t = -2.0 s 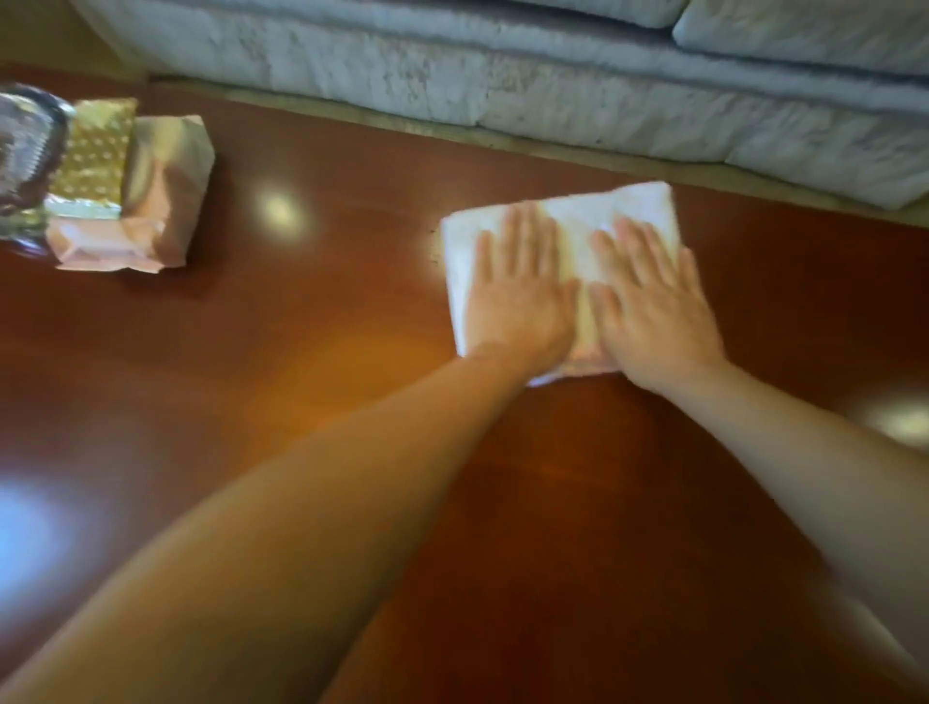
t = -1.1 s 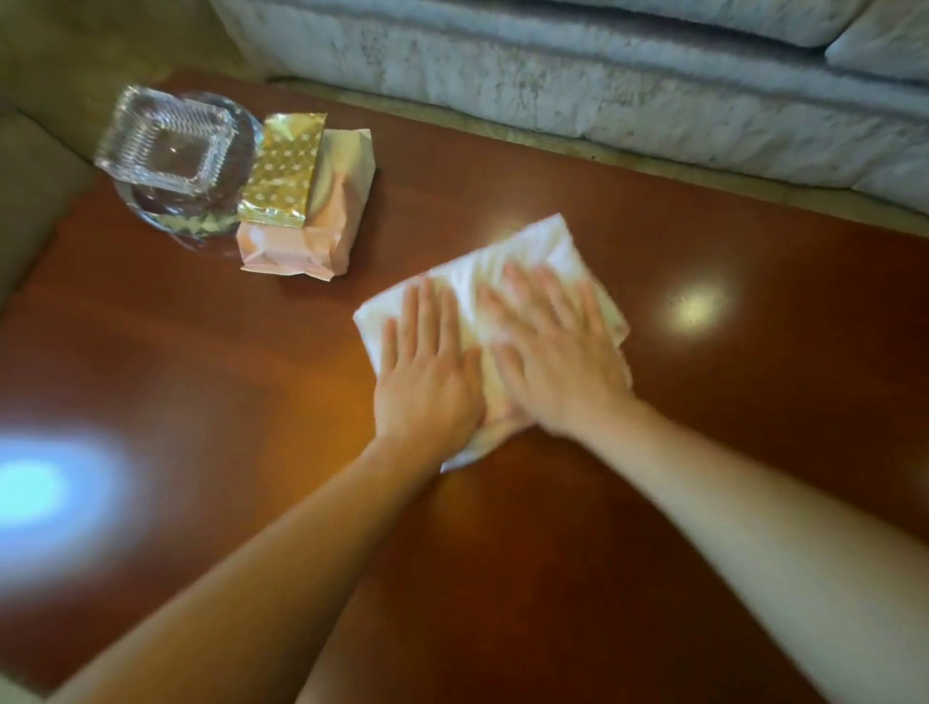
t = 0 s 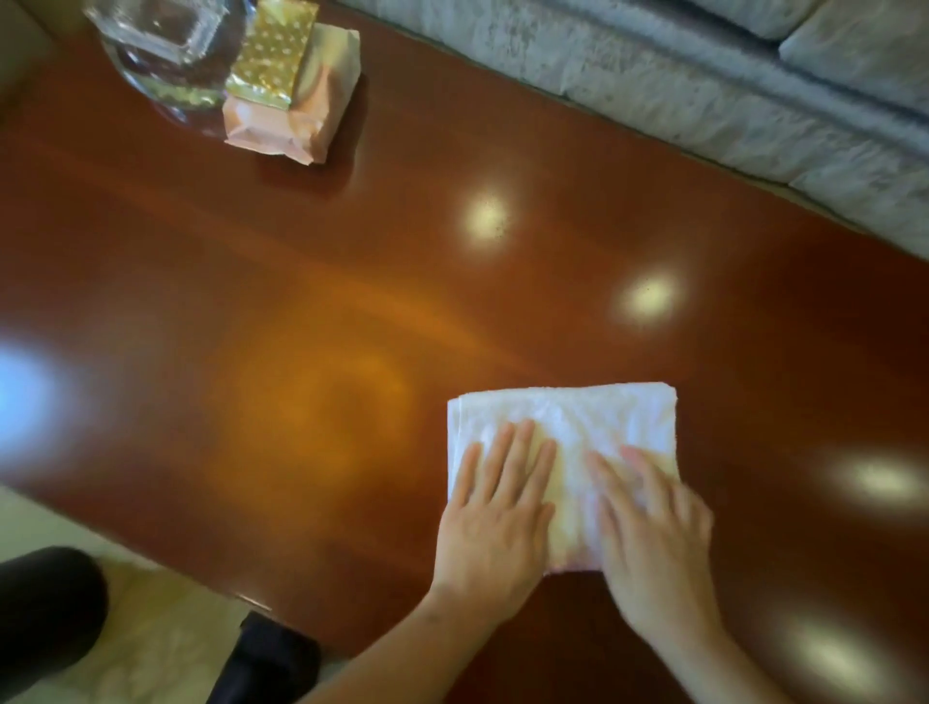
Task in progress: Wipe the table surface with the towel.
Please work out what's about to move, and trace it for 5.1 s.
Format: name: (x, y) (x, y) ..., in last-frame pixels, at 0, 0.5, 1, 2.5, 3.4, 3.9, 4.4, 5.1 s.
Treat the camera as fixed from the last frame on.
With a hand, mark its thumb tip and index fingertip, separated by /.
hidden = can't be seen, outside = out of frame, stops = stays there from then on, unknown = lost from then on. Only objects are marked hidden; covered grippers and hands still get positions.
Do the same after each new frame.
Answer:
folded white towel: (566, 476) (495, 471) (50, 421) (566, 491) (492, 274) (199, 310) (171, 295) (166, 294)
pink and white tissue pack: (302, 99) (302, 99) (302, 99) (302, 99) (302, 99) (302, 99) (302, 99) (432, 132)
left hand: (541, 503)/(539, 445) (464, 445)/(458, 388) (8, 392)/(13, 341) (559, 452)/(567, 398) (471, 241)/(474, 198) (155, 284)/(156, 227) (219, 265)/(199, 218) (215, 259)/(200, 216)
right hand: (602, 504)/(603, 459) (513, 426)/(544, 377) (46, 380)/(56, 323) (599, 471)/(633, 439) (524, 266)/(540, 231) (224, 305)/(245, 258) (319, 101)/(353, 113) (452, 169)/(441, 172)

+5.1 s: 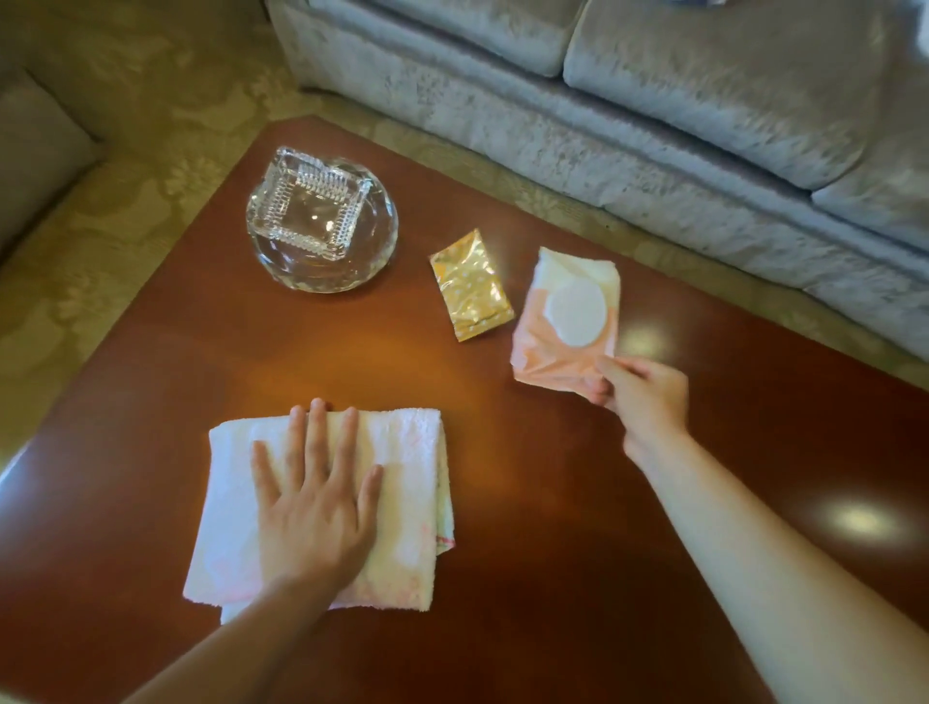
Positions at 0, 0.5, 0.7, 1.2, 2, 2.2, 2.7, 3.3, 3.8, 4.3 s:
pink and white tissue pack: (568, 322) (700, 431) (697, 418) stops
gold foil wrapper: (472, 284) (472, 284) (472, 284) (449, 294) (458, 310) (507, 348) (738, 423) stops
square glass ashtray: (309, 203) (309, 203) (309, 203) (309, 203) (309, 203) (309, 203) (309, 203) (312, 205) (379, 238) (549, 359)
round glass dish: (324, 226) (324, 226) (324, 226) (324, 226) (324, 226) (324, 226) (324, 226) (324, 227) (388, 258) (550, 374)
right hand: (596, 364)/(593, 374) (745, 487)/(744, 482) (758, 432)/(764, 431) (464, 308)/(488, 301) (450, 317)/(480, 308) (514, 346)/(521, 347) (712, 415)/(744, 413) (367, 229)/(391, 236) (435, 259)/(444, 283) (603, 376)/(600, 403)

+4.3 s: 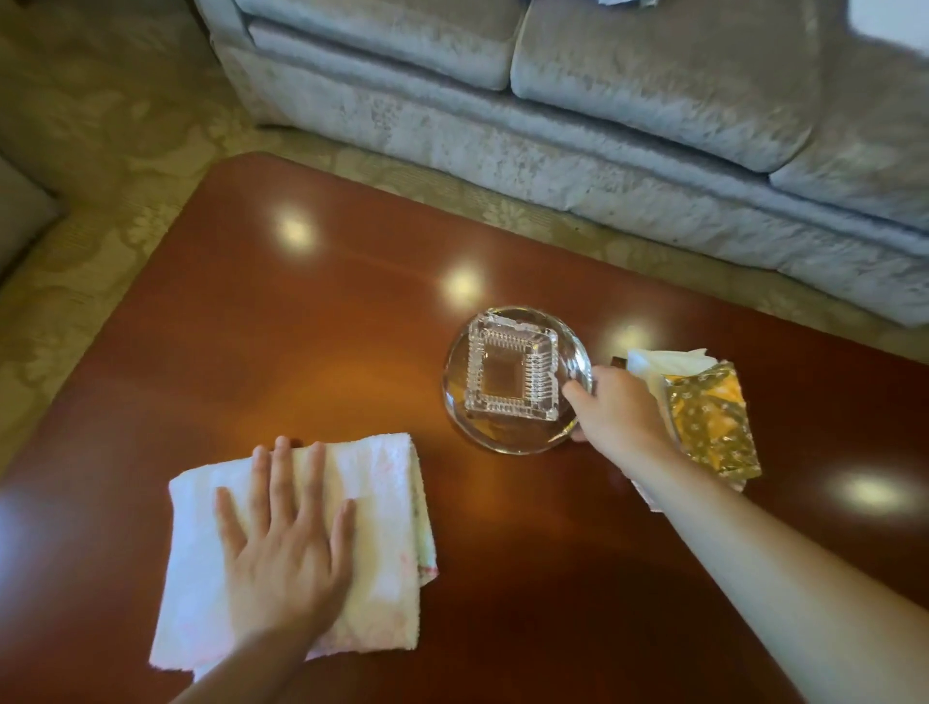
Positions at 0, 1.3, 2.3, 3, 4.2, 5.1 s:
folded white towel: (295, 552) (303, 546) (432, 261) (273, 591) (306, 348) (418, 242)
square glass ashtray: (511, 367) (591, 425) stops
round glass dish: (517, 382) (601, 438) stops
left hand: (338, 502)/(309, 449) (290, 531)/(286, 471) (434, 238)/(443, 201) (255, 607)/(239, 532) (289, 353)/(293, 311) (419, 225)/(430, 189)
right hand: (569, 378)/(571, 406) (309, 529)/(316, 469) (446, 245)/(466, 206) (272, 599)/(265, 514) (309, 356)/(314, 311) (433, 233)/(449, 201)

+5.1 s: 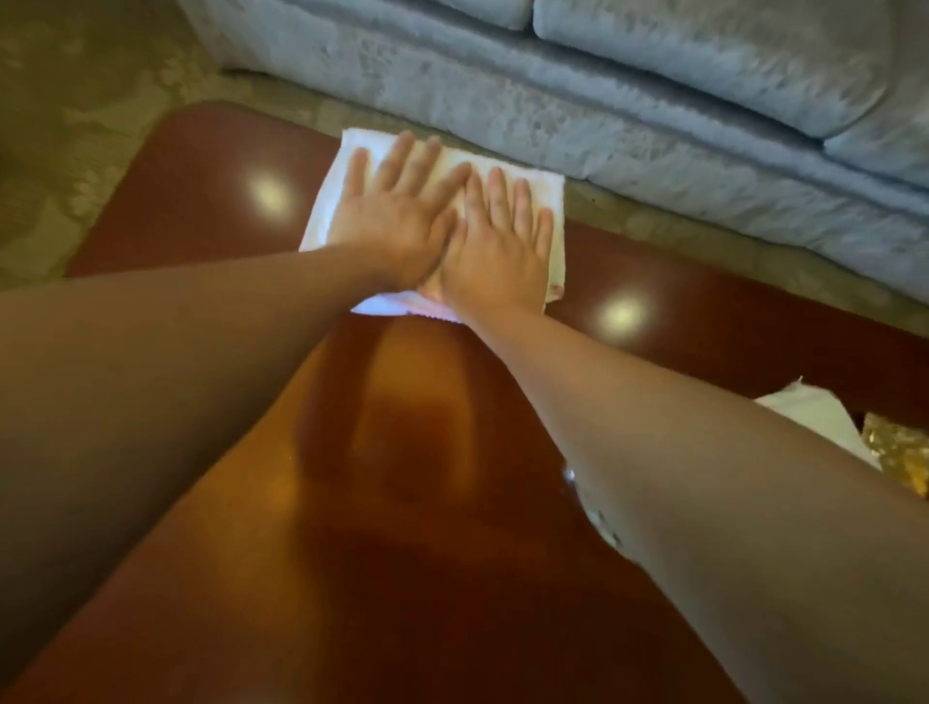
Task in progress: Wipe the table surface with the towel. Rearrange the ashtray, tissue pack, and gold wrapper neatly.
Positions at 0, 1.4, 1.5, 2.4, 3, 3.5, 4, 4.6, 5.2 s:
folded white towel: (438, 225) outside outside outside outside stops
square glass ashtray: (676, 471) (676, 471) (676, 471) (676, 471) (676, 471) (680, 473) (426, 379) (237, 202) (244, 200)
left hand: (447, 205)/(459, 157) outside outside outside (782, 644)/(773, 612) (649, 447)/(615, 443) (377, 353)/(356, 370) (197, 190)/(162, 201) (507, 383)/(491, 348)
right hand: (464, 216)/(482, 174) outside outside outside outside (725, 499)/(728, 490) (472, 400)/(473, 438) (280, 224)/(284, 262) (686, 423)/(681, 412)

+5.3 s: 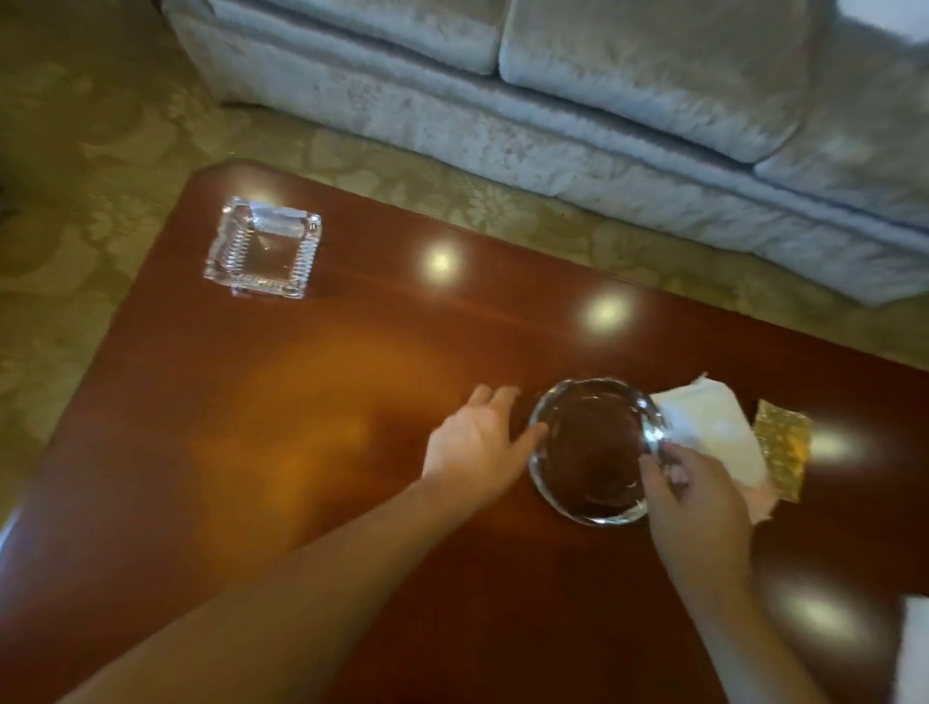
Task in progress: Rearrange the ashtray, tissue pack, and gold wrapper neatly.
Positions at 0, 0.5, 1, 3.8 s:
gold foil wrapper: (782, 449) (782, 449) (782, 449) (768, 431)
round glass dish: (597, 451) (577, 441) (402, 296) (400, 291)
left hand: (547, 424)/(520, 387) (539, 422)/(524, 402) (362, 304)/(337, 300) (615, 467)/(606, 447)
right hand: (648, 463)/(655, 454) (626, 467)/(623, 482) (447, 300)/(463, 310) (755, 454)/(774, 445)

